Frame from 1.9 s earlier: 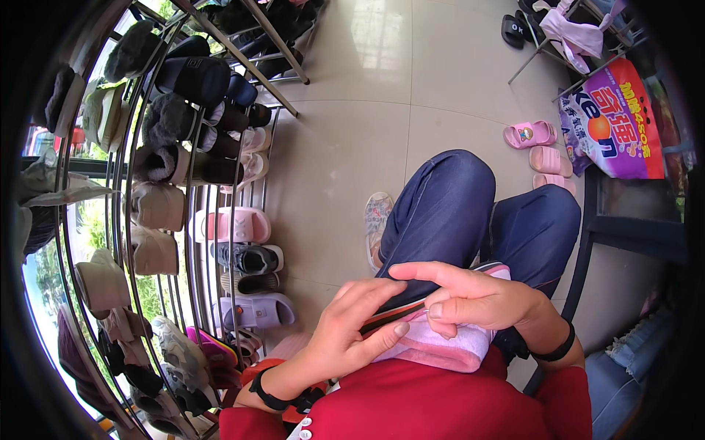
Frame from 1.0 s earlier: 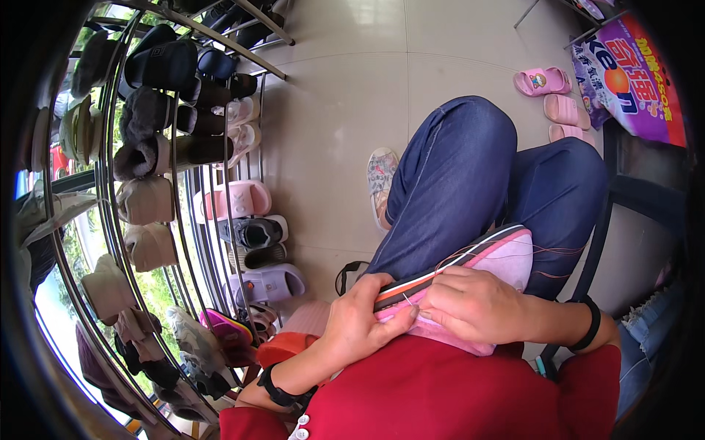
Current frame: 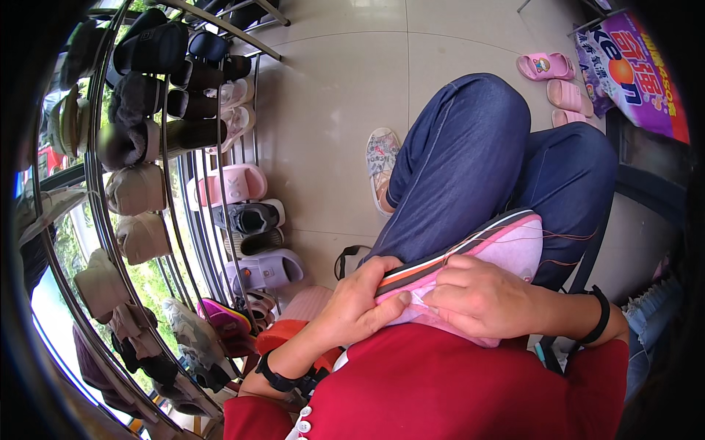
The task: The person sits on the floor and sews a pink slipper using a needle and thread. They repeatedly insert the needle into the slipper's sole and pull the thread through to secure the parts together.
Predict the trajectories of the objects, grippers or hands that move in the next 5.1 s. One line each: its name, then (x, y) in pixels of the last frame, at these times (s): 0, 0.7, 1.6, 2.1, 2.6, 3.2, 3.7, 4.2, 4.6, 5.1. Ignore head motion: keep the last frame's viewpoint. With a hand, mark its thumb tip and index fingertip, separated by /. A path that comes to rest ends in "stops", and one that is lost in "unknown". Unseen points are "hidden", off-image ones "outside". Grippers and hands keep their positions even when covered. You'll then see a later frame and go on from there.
sewing needle with orange thread: (418, 299) (419, 302) (422, 305) (421, 304) (421, 303) (420, 301) (417, 299) (421, 304) (421, 316) (415, 309)
left hand: (408, 297)/(400, 268) (408, 296)/(399, 267) (414, 301)/(398, 268) (410, 297)/(398, 267) (408, 295)/(398, 268) (409, 295)/(398, 268) (410, 301)/(399, 269) (403, 309)/(396, 297) (408, 324)/(411, 311) (408, 306)/(396, 270)
right hand: (443, 314)/(441, 308) (434, 311)/(438, 306) (442, 312)/(441, 310) (438, 309)/(437, 306) (440, 309)/(441, 306) (437, 306)/(432, 303) (429, 307)/(429, 302) (437, 316)/(428, 308) (443, 331)/(432, 318) (429, 316)/(434, 311)

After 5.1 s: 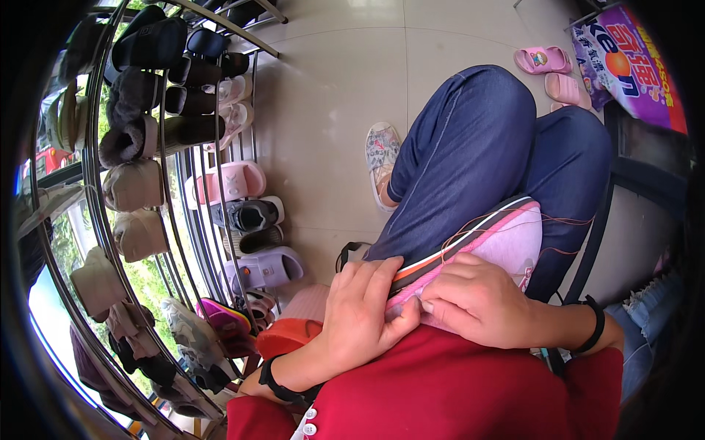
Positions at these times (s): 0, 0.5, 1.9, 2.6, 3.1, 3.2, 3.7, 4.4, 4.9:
pink fabric slipper with striped sole: (468, 262) (479, 260) (472, 257) (459, 260) (457, 260) (457, 260) (457, 259) (473, 257) (520, 270)
left hand: (412, 298)/(399, 261) (410, 293)/(402, 262) (407, 309)/(403, 296) (405, 320)/(415, 300) (409, 322)/(415, 299) (408, 322)/(415, 300) (406, 321)/(415, 300) (402, 311)/(402, 285) (427, 303)/(406, 266)
right hand: (435, 307)/(439, 302) (438, 302)/(435, 300) (440, 308)/(443, 301) (450, 320)/(435, 306) (447, 319)/(434, 302) (447, 320)/(434, 303) (443, 316)/(433, 297) (431, 306)/(430, 295) (462, 310)/(482, 293)

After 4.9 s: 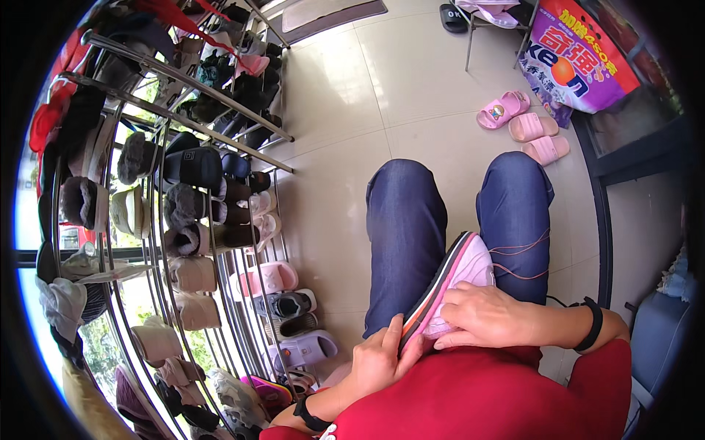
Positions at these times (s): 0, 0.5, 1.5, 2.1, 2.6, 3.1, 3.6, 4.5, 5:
pink fabric slipper with striped sole: (452, 291) (483, 311) (499, 312) (499, 312) (450, 309) (453, 302) (472, 297) (463, 292) (454, 294)
sewing needle with orange thread: (405, 335) (434, 312) (339, 244) (407, 294) (297, 285) (311, 260) (329, 256) (412, 307) (71, 223)
left hand: (419, 341)/(398, 316) (409, 316)/(421, 303) (306, 216)/(315, 234) (401, 317)/(399, 344) (337, 287)/(319, 307) (309, 217)/(308, 274) (319, 217)/(324, 270) (427, 310)/(411, 322) (66, 206)/(76, 224)
right hand: (445, 340)/(461, 325) (668, 338)/(669, 321) (455, 285)/(459, 297) (436, 274)/(428, 298) (438, 313)/(431, 307) (431, 316)/(432, 311) (456, 310)/(450, 310) (602, 376)/(601, 365) (456, 313)/(448, 312)

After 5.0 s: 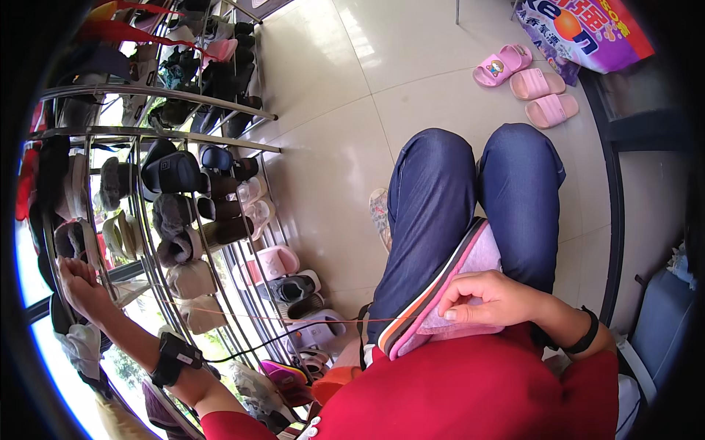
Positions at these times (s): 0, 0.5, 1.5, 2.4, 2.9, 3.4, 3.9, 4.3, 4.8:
pink fabric slipper with striped sole: (449, 295) (457, 319) (457, 319) (416, 334) (408, 328) (408, 312) (399, 306) stops
sewing needle with orange thread: (68, 269) (417, 276) (571, 214) (399, 279) (410, 293) (408, 289) (402, 284) (391, 283) (392, 285)
left hand: (60, 255)/(73, 269) (345, 216)/(372, 231) (455, 277)/(493, 260) (358, 311)/(383, 271) (388, 309)/(375, 294) (390, 312)/(395, 298) stops
right hand: (452, 315)/(445, 310) (448, 274)/(448, 269) (659, 189)/(653, 191) (403, 291)/(396, 268) (409, 313)/(413, 310) (412, 311)/(405, 299) (410, 284)/(412, 275) (399, 280)/(403, 278) (401, 284)/(407, 281)

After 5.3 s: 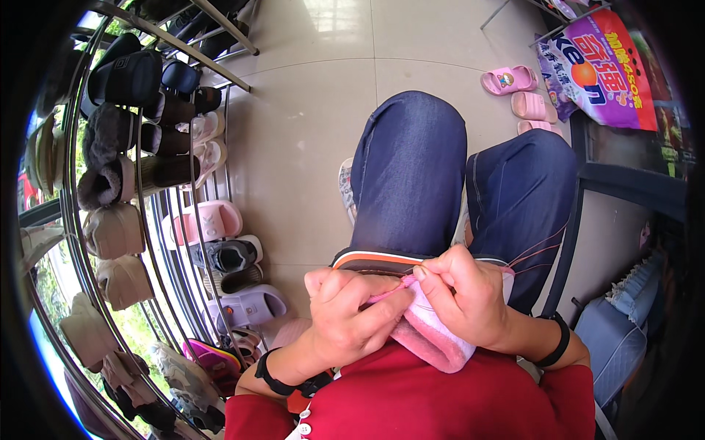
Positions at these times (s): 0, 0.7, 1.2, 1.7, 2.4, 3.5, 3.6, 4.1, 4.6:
pink fabric slipper with striped sole: (425, 307) (425, 305) (428, 302) (427, 300) (430, 301) (432, 304) (435, 305) (443, 305) (452, 305)
sewing needle with orange thread: (411, 273) (407, 270) (411, 268) (410, 270) (406, 266) (419, 272) (419, 271) (421, 261) (406, 263)
right hand: (421, 273)/(432, 271) (420, 264)/(430, 261) (425, 265)/(433, 263) (423, 269)/(433, 268) (419, 257)/(429, 261) (435, 276)/(438, 272) (427, 276)/(432, 271) (428, 268)/(440, 256) (424, 265)/(425, 260)

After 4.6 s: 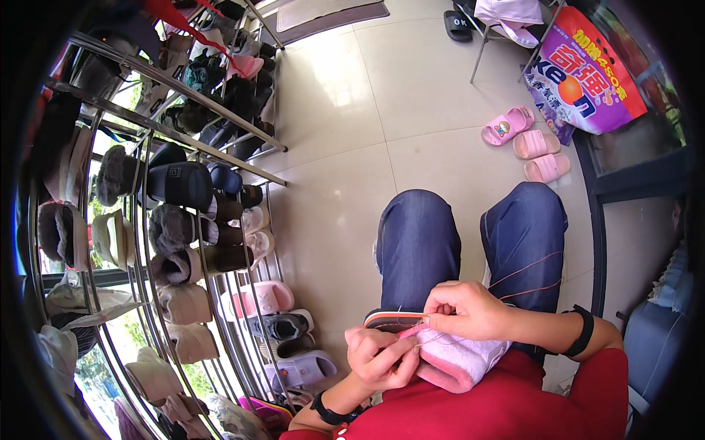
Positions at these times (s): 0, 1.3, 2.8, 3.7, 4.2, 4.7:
pink fabric slipper with striped sole: (443, 348) (448, 353) (471, 366) (459, 363) (459, 358) (446, 351)
sewing needle with orange thread: (416, 321) (385, 326) (416, 340) (414, 344) (388, 311) (431, 330)
left hand: (413, 346)/(414, 341) (369, 315)/(376, 321) (405, 343)/(409, 340) (393, 352)/(407, 328) (431, 358)/(409, 321) (422, 357)/(417, 345)
right hand: (431, 321)/(432, 317) (467, 299)/(481, 305) (467, 292)/(462, 283) (428, 340)/(423, 342) (405, 308)/(404, 308) (442, 325)/(443, 316)

